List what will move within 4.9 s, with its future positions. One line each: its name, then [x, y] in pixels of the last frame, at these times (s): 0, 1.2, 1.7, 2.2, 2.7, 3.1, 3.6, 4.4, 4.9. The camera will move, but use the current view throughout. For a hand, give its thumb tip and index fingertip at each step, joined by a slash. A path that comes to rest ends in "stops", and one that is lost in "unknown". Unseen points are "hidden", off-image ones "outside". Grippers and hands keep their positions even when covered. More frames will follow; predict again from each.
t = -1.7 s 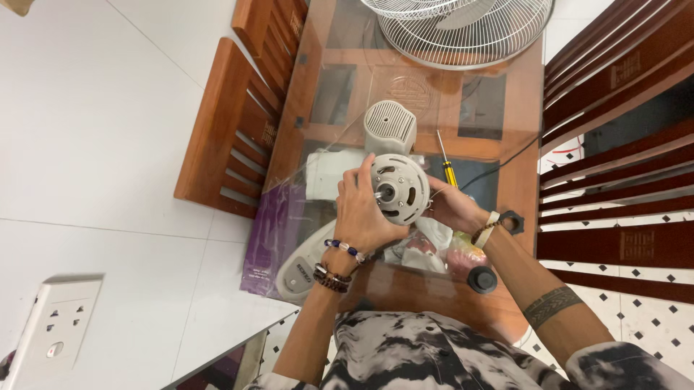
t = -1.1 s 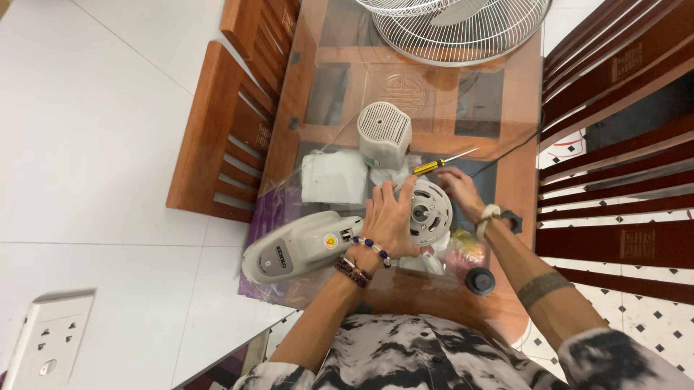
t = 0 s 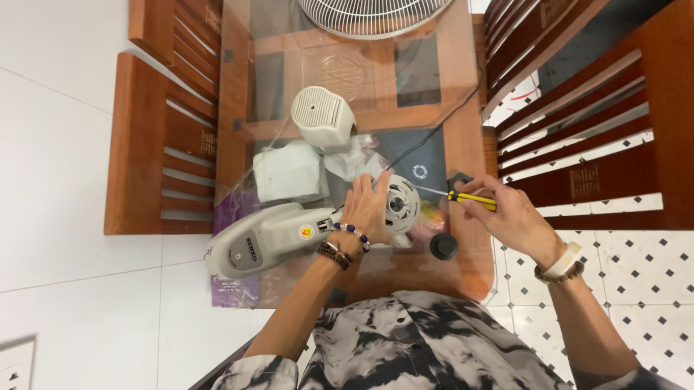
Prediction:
yellow and black screwdriver: [452, 196] [429, 195] [411, 185] [424, 183] [424, 194] [435, 189] [439, 197] [433, 202] [434, 200]
left hand: [387, 238]/[386, 172] [387, 240]/[379, 172] [388, 234]/[366, 180] [387, 239]/[368, 183] [385, 240]/[368, 183] [386, 238]/[373, 183] [384, 241]/[374, 181] [377, 226]/[381, 179] [359, 223]/[348, 204]
right hand: [465, 203]/[464, 191] [441, 191]/[441, 184] [426, 183]/[421, 171] [434, 166]/[447, 175] [433, 193]/[432, 179] [451, 185]/[449, 177] [429, 205]/[426, 197] [424, 203]/[421, 208] [427, 204]/[430, 214]

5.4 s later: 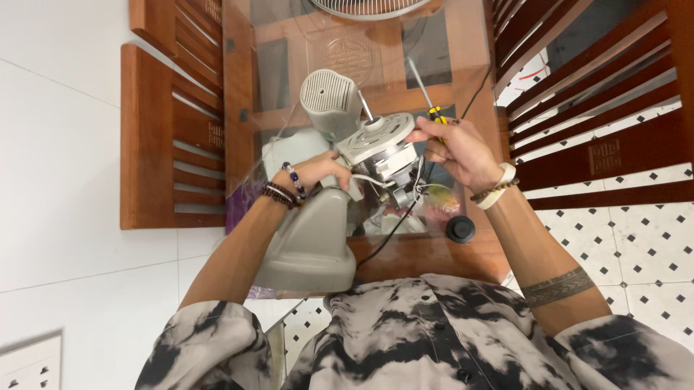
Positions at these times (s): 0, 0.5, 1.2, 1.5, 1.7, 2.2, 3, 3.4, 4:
beige fan body with motor: [342, 195] [336, 208] [327, 214] [329, 215] [329, 214] [328, 216] [331, 218] [326, 220] [325, 226]
yellow and black screwdriver: [432, 108] [409, 153] [402, 158] [404, 159] [404, 158] [402, 160] [407, 160] [416, 163] [446, 183]
left hand: [345, 181]/[350, 171] [327, 203]/[332, 189] [322, 203]/[333, 198] [324, 209]/[340, 203] [324, 209]/[340, 201] [324, 211]/[339, 207] [327, 215]/[345, 203] [350, 226]/[354, 176] [354, 232]/[362, 183]
right hand: [426, 119]/[420, 129] [383, 180]/[397, 180] [371, 182]/[375, 182] [372, 187]/[380, 181] [373, 186]/[380, 179] [372, 189]/[384, 185] [375, 193]/[383, 179] [399, 212]/[397, 173] [453, 188]/[455, 207]

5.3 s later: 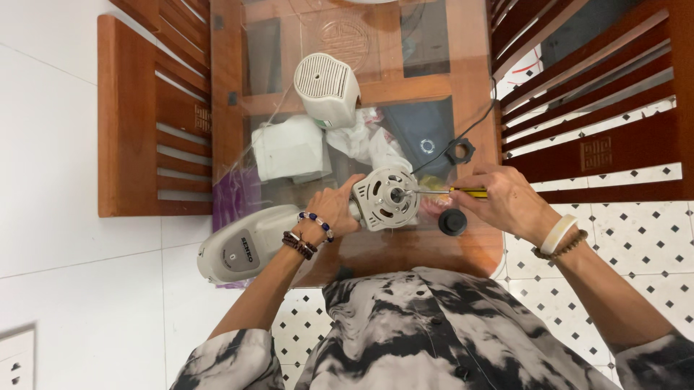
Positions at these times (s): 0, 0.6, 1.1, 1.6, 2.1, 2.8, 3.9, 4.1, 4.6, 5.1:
yellow and black screwdriver: [451, 192] [449, 194] [451, 187] [432, 180] [420, 184] [419, 181] [417, 176] stops
right hand: [456, 195]/[457, 188] [455, 199]/[454, 189] [458, 184]/[458, 180] [428, 180]/[439, 178] [425, 192]/[440, 182] [415, 177]/[446, 193] [419, 165]/[438, 164] [418, 180]/[420, 169] [427, 182]/[426, 170] [418, 189]/[423, 175]

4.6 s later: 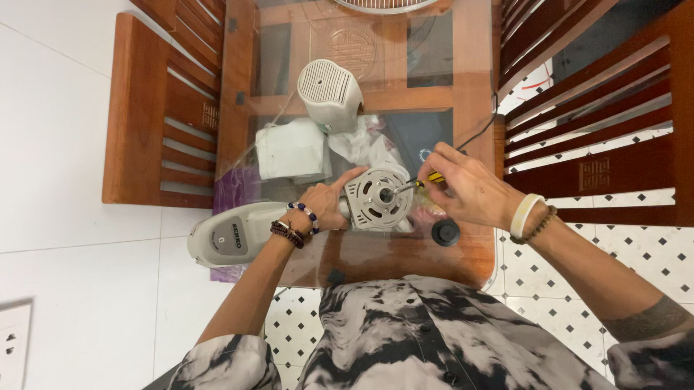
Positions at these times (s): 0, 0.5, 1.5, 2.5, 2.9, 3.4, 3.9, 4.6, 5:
right hand: [428, 190]/[428, 179] [419, 197]/[425, 183] [412, 203]/[413, 195] [429, 169]/[448, 161] [429, 174]/[451, 174] [421, 174]/[433, 170] [420, 190]/[421, 188] [420, 181]/[440, 185] [417, 173]/[437, 161]

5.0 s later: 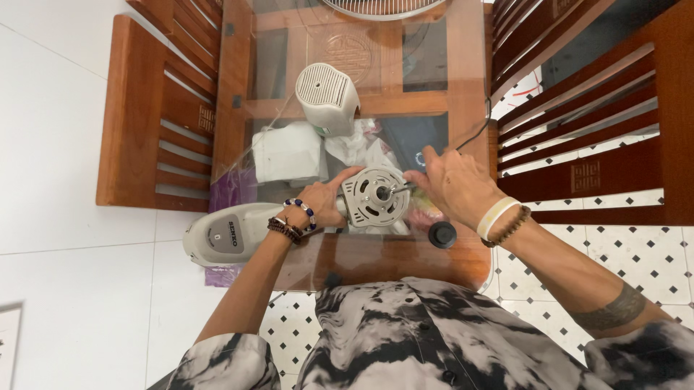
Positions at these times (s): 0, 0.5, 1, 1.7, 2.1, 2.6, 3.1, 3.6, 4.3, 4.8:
yellow and black screwdriver: [418, 185] [433, 196] [447, 190] [405, 191] [422, 183] [427, 131] [418, 163] [402, 191] [399, 187] [381, 191]
small metal screw: hidden hidden hidden hidden [405, 179] [409, 128] hidden hidden hidden hidden
right hand: [415, 176]/[435, 165] [444, 203]/[434, 179] [444, 204]/[444, 193] [396, 199]/[401, 191] [408, 181]/[410, 182] [405, 135]/[416, 133] [421, 175]/[409, 149] [398, 197]/[398, 188] [391, 182]/[417, 188] [387, 197]/[397, 177]

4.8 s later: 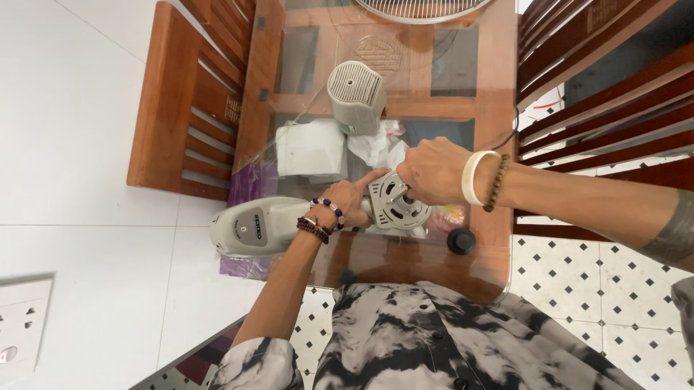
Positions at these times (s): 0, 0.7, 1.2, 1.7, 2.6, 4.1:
yellow and black screwdriver: [408, 190] [413, 190] [425, 182] [425, 186] [428, 183] [446, 166]
left hand: [362, 222]/[386, 169] [360, 221]/[385, 166] [376, 237]/[393, 186] [374, 237]/[387, 194] [374, 226]/[389, 192] [377, 221]/[386, 171]
right hand: [413, 195]/[424, 176] [420, 191]/[442, 185] [417, 183]/[432, 174] [420, 196]/[423, 190] [425, 195]/[448, 169] [413, 190]/[415, 186]

